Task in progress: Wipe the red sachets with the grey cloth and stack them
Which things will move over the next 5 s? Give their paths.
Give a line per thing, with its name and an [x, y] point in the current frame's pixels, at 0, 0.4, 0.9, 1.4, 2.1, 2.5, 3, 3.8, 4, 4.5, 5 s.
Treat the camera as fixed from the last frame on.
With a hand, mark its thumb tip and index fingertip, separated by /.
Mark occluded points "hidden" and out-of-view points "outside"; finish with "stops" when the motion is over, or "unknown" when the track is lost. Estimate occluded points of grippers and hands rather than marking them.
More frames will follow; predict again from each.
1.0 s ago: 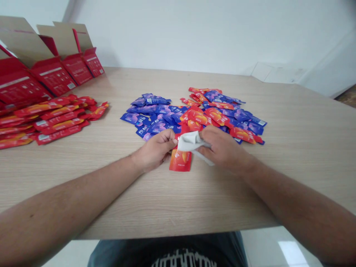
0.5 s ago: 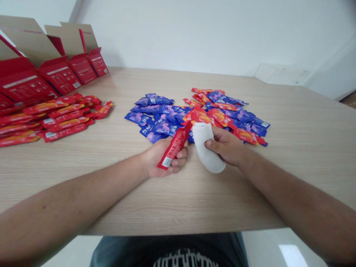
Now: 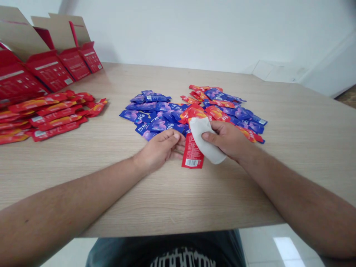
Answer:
red sachet with orange print: [193, 151] [190, 156] [187, 158] [187, 156] [186, 154] [184, 145] [184, 145] [182, 146] [183, 146] [184, 151] [184, 155]
left hand: [185, 136]/[183, 142] [188, 144]/[182, 147] [189, 148]/[181, 147] [187, 144]/[179, 145] [184, 140]/[177, 141] [182, 139]/[176, 140] [180, 137]/[175, 139] [180, 137]/[174, 137] [180, 137]/[174, 137] [182, 138]/[175, 139] [183, 139]/[176, 142]
right hand: [199, 136]/[196, 133] [195, 140]/[192, 136] [196, 146]/[198, 143] [195, 146]/[199, 144] [193, 153]/[195, 150] [192, 160]/[191, 157] [193, 160]/[193, 157] [197, 154]/[198, 152] [196, 159]/[198, 158] [195, 151]/[198, 149] [192, 154]/[192, 149]

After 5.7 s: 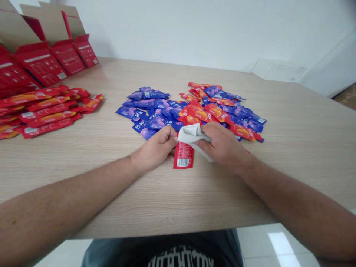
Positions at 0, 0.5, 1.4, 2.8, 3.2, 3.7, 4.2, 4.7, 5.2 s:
red sachet with orange print: [184, 151] [184, 157] [184, 153] [183, 141] [182, 142] [182, 144] [183, 150] [184, 156] [185, 144]
right hand: [193, 145]/[196, 142] [193, 145]/[198, 144] [193, 144]/[199, 142] [191, 156]/[193, 153] [190, 161]/[190, 158] [190, 162]/[189, 158] [193, 145]/[198, 143] [194, 144]/[198, 142] [191, 155]/[195, 153]

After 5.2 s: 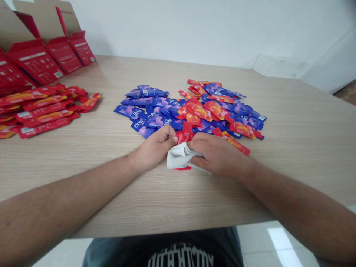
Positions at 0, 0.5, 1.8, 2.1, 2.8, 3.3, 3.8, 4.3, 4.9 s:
red sachet with orange print: [184, 142] [182, 157] [180, 154] [177, 147] [187, 150] [185, 151] [185, 149] [182, 140] [183, 149]
left hand: [182, 139]/[175, 141] [181, 138]/[175, 141] [180, 137]/[173, 139] [176, 136]/[172, 136] [182, 133]/[182, 139] [186, 141]/[179, 144] [187, 141]/[179, 142] [182, 135]/[176, 138] [183, 136]/[175, 138]
right hand: [190, 153]/[194, 151] [191, 152]/[195, 149] [193, 146]/[196, 142] [207, 121]/[202, 122] [198, 135]/[192, 131] [199, 130]/[197, 126] [195, 140]/[202, 139] [190, 157]/[192, 155] [194, 147]/[199, 144]

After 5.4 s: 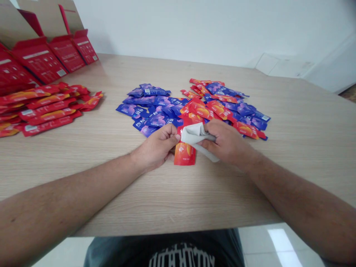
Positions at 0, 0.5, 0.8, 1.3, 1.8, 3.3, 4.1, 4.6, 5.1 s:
red sachet with orange print: [185, 149] [186, 155] [184, 161] [174, 137] [75, 107] [18, 89] stops
red sachet with orange print: [200, 110] [200, 110] [200, 110] [200, 110] [200, 110] [200, 110] [201, 111] [186, 118] [187, 138]
left hand: [186, 136]/[178, 138] [189, 145]/[181, 144] [189, 146]/[180, 145] [172, 128]/[165, 130] [63, 105]/[59, 108] [181, 119]/[186, 118] [187, 114]/[185, 113] [182, 125]/[176, 125] [187, 144]/[181, 142]
right hand: [196, 144]/[201, 142] [196, 142]/[202, 139] [193, 150]/[197, 147] [204, 130]/[210, 132] [202, 137]/[207, 135] [194, 160]/[190, 156] [191, 161]/[187, 154] [195, 159]/[193, 152] [198, 139]/[197, 134]

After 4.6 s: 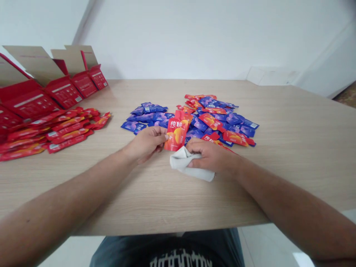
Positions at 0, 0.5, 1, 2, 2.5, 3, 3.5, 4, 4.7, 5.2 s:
red sachet with orange print: [177, 132] [179, 149] [180, 156] [176, 159] [179, 150] [177, 160] [177, 151] [175, 156] [174, 149] [175, 150]
left hand: [174, 138]/[169, 138] [179, 153]/[175, 152] [180, 153]/[174, 155] [177, 156]/[171, 157] [177, 157]/[171, 158] [177, 157]/[171, 159] [178, 156]/[171, 156] [176, 152]/[170, 153] [173, 148]/[168, 149] [175, 148]/[169, 150]
right hand: [186, 166]/[185, 160] [188, 148]/[189, 145] [188, 146]/[188, 147] [189, 153]/[191, 150] [188, 159]/[188, 155] [190, 149]/[194, 147] [188, 157]/[191, 154] [189, 156]/[191, 154] [189, 159]/[191, 157] [188, 159]/[189, 157]

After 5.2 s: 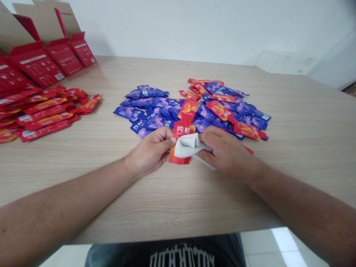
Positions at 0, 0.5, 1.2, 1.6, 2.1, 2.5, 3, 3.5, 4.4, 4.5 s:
red sachet with orange print: [181, 143] [185, 140] [183, 157] [185, 153] [183, 160] [183, 156] [184, 156] [185, 155] [187, 143] [187, 141]
left hand: [180, 140]/[172, 142] [183, 142]/[174, 144] [185, 149]/[176, 150] stops
right hand: [195, 153]/[196, 150] [194, 157]/[195, 153] [197, 147]/[201, 144] [199, 142]/[204, 140] [197, 147]/[202, 145] [198, 145]/[203, 144] [198, 146]/[203, 145] [199, 143]/[205, 142] [194, 157]/[198, 155] [193, 159]/[196, 156]

